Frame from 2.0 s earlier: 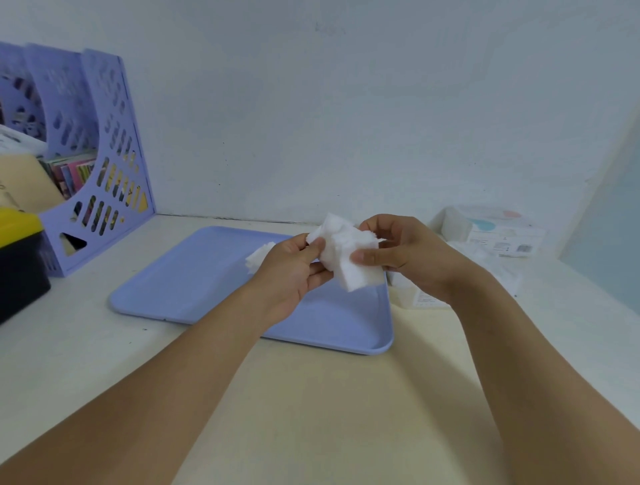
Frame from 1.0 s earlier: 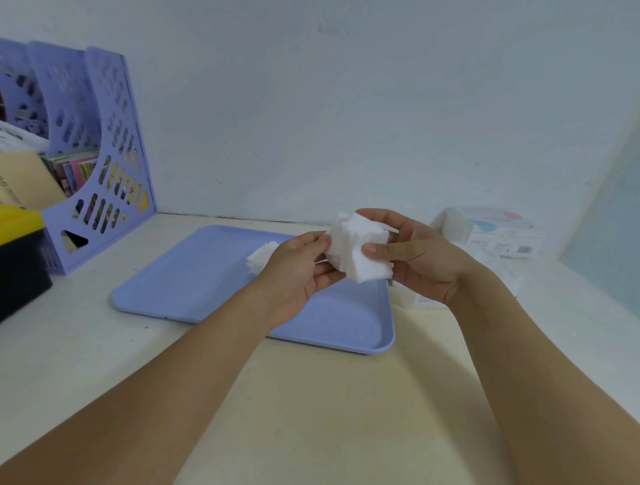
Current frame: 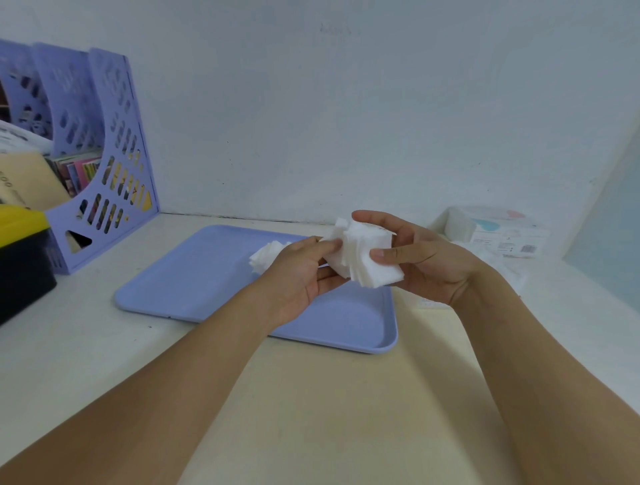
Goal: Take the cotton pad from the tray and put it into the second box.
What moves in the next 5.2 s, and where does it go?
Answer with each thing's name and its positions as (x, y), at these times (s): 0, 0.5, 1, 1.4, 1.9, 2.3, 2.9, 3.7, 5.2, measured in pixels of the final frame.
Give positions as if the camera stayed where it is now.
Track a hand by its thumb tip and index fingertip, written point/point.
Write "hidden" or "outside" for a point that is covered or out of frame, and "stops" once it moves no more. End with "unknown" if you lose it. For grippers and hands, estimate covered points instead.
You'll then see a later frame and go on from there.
stack of white cotton pads: (362, 253) (362, 247) (358, 250) (360, 242) (361, 245) (361, 245) (384, 224) (343, 243) (350, 239)
left hand: (340, 240)/(348, 244) (328, 231)/(328, 238) (320, 228)/(319, 235) (332, 235)/(332, 240) (341, 241)/(342, 248) (341, 244)/(344, 241) (324, 241)/(329, 238) (322, 238)/(333, 238) (340, 225)/(343, 225)
right hand: (369, 260)/(351, 219) (379, 276)/(359, 215) (381, 265)/(355, 225) (374, 243)/(351, 222) (371, 245)/(355, 222) (373, 244)/(360, 218) (398, 216)/(383, 193) (347, 244)/(346, 225) (350, 238)/(346, 210)

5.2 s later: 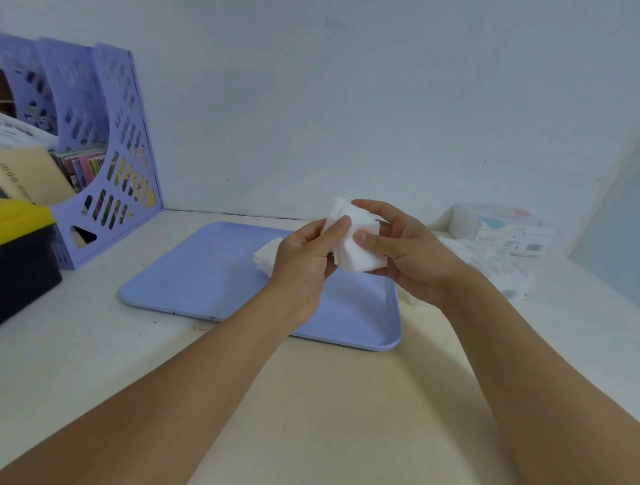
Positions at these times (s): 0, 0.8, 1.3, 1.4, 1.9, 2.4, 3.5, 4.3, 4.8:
stack of white cotton pads: (355, 236) (335, 248) (340, 241) (343, 241) (341, 235) (343, 238) (330, 242) (342, 235) (349, 247)
left hand: (345, 221)/(348, 222) (320, 224)/(333, 227) (313, 221)/(330, 225) (318, 221)/(335, 225) (361, 230)/(353, 230) (365, 241)/(365, 232) (337, 225)/(342, 231) (350, 237)/(349, 237) (357, 256)/(352, 254)
right hand: (355, 235)/(351, 207) (333, 260)/(325, 219) (337, 252)/(339, 232) (339, 250)/(340, 230) (337, 240)/(335, 239) (340, 252)/(347, 245) (393, 191)/(394, 198) (360, 201)/(371, 184) (325, 253)/(341, 213)

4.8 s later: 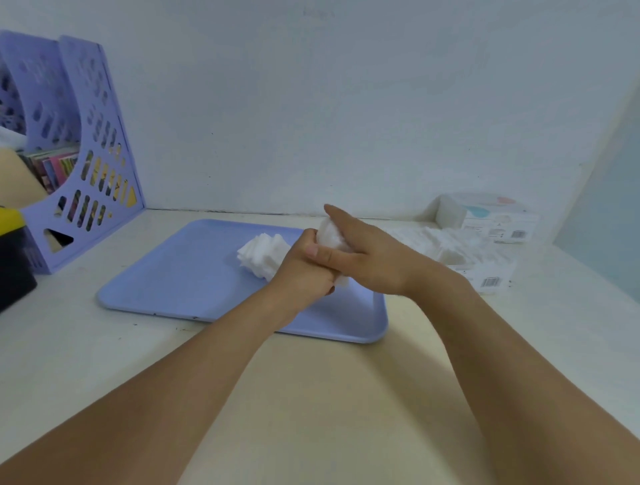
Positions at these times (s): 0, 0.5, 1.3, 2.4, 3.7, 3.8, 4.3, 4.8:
stack of white cotton pads: (333, 240) (440, 244) hidden hidden hidden hidden hidden hidden
small pile of white cotton pads: (263, 255) (263, 255) (263, 255) (332, 239) (340, 246) (341, 246) (343, 239) (349, 249)
left hand: (341, 249)/(337, 247) (417, 289)/(419, 242) (406, 296)/(418, 263) (346, 244)/(331, 225) (328, 238)/(332, 240) (328, 241)/(330, 240) (328, 245)/(327, 242) (336, 249)/(347, 249)
right hand: (307, 247)/(324, 206) (425, 224)/(442, 236) (418, 262)/(442, 218) (331, 227)/(337, 221) (340, 234)/(352, 227) (340, 237)/(353, 227) (356, 222)/(361, 211) (355, 233)/(353, 223)

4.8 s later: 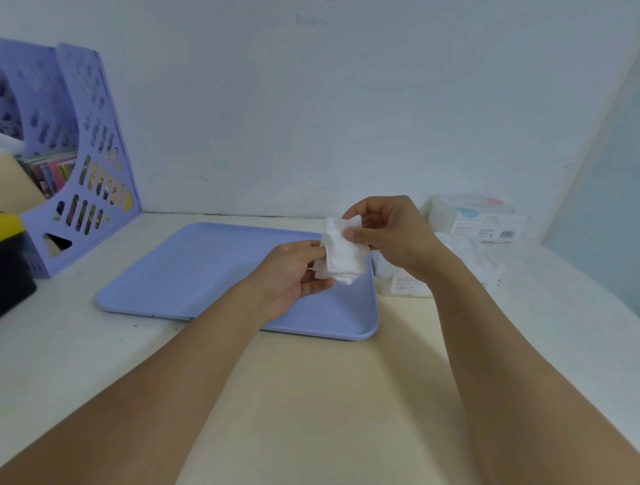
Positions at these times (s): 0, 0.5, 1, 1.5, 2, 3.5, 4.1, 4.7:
small pile of white cotton pads: (343, 250) (343, 248) (337, 245) (334, 233) (335, 234) (337, 226) (341, 232) (341, 235)
left hand: (330, 251)/(341, 251) (343, 257)/(341, 247) (329, 253)/(334, 242) (320, 240)/(334, 234) (325, 245)/(331, 233) (321, 235)/(324, 230) (319, 235)/(330, 227) (320, 233)/(329, 224)
right hand: (348, 235)/(346, 225) (346, 233)/(346, 224) (342, 238)/(343, 223) (349, 222)/(336, 212) (344, 228)/(337, 216) (343, 226)/(337, 203) (353, 238)/(336, 220) (358, 235)/(336, 214)

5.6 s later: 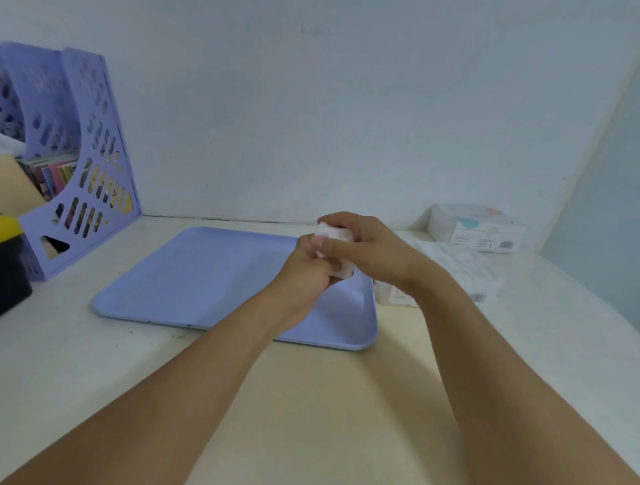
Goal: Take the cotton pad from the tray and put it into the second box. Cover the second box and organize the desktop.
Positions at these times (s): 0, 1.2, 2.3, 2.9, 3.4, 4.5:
clear lidded cotton pad box: (448, 273) (448, 273) (448, 273) (448, 273) (461, 286) (467, 281)
left hand: (345, 265)/(348, 241) (398, 288)/(390, 281) (395, 275)/(386, 257) (422, 225)/(392, 220) (369, 215)/(373, 218) (417, 286)/(406, 241)
right hand: (310, 239)/(318, 221) (400, 275)/(426, 262) (431, 237)/(448, 231) (449, 216)/(442, 223) (472, 252)/(458, 243) (437, 283)/(430, 258)

